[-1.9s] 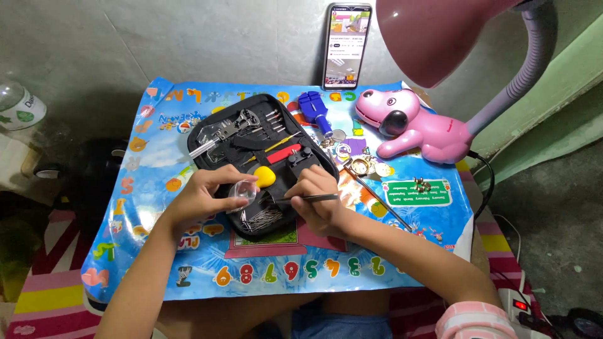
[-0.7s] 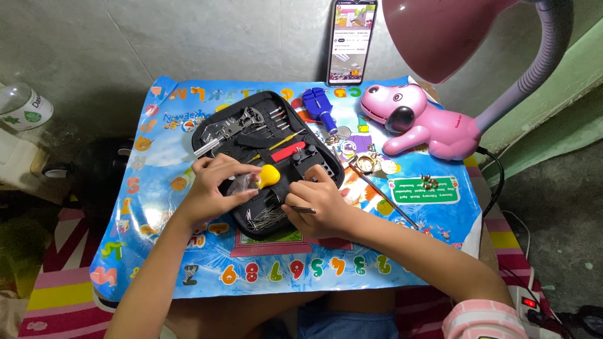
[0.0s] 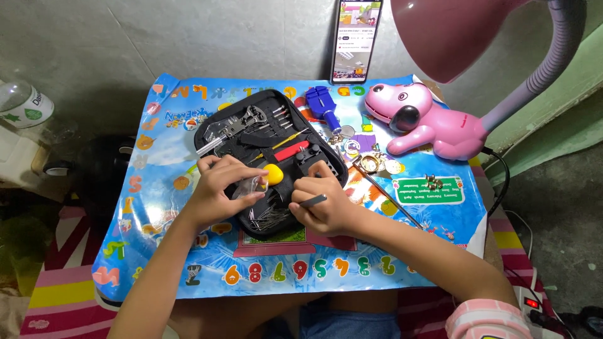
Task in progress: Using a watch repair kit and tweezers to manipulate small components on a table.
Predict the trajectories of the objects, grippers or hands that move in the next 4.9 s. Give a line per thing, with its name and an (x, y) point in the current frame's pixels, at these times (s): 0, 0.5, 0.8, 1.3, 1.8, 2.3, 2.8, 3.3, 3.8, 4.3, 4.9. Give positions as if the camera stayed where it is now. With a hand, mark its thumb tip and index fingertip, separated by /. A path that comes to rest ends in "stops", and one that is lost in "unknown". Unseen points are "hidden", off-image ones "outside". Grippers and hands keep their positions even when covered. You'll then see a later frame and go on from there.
small clear plastic container: (250, 187) (248, 186) (248, 188) (253, 193) (258, 195) (260, 197) (262, 198) (267, 203) (268, 207) stops
black tweezers: (306, 203) (304, 207) (311, 197) (317, 191) (323, 182) (319, 184) (313, 190) (307, 197) (298, 199) (293, 204) (293, 208)
left hand: (266, 195)/(265, 174) (265, 193)/(263, 174) (265, 194)/(264, 175) (270, 199)/(268, 181) (275, 202)/(274, 182) (276, 204)/(278, 184) (277, 207)/(278, 187) (281, 209)/(283, 189) (282, 210)/(286, 194) stops
right hand: (288, 202)/(302, 209) (286, 202)/(299, 210) (295, 195)/(302, 205) (298, 188)/(306, 203) (307, 179)/(307, 198) (302, 180)/(303, 197) (296, 185)/(300, 199) (287, 193)/(296, 204) (280, 197)/(288, 207) (276, 201)/(289, 210) (276, 205)/(291, 210)

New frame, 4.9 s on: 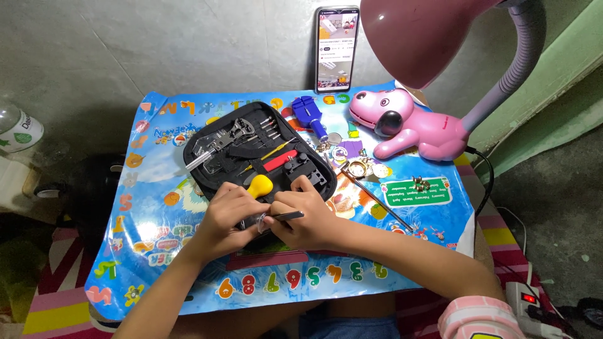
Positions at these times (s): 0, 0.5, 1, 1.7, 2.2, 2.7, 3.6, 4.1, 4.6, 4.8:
small clear plastic container: (253, 221) (255, 218) (252, 211) (235, 196) (233, 201) (234, 200) (242, 199) (247, 194) stops
black tweezers: (281, 218) (284, 217) (291, 212) (298, 216) (294, 224) (293, 232) (293, 240) (296, 226) (302, 201) (304, 200)
left hand: (272, 219)/(273, 208) (267, 215)/(271, 203) (255, 205)/(263, 197) (245, 190)/(242, 175) (254, 198)/(247, 179) (249, 219)/(247, 178) (263, 202)/(238, 186) (262, 200)/(246, 178) (257, 196)/(249, 175) (256, 196)/(249, 172)
right hand: (264, 215)/(279, 219) (268, 216)/(280, 216) (276, 211)/(285, 216) (279, 213)/(289, 220) (276, 217)/(290, 226) (277, 219)/(290, 228) (278, 227)/(288, 234) (278, 221)/(289, 228) (285, 198)/(296, 216) (289, 194)/(300, 215)

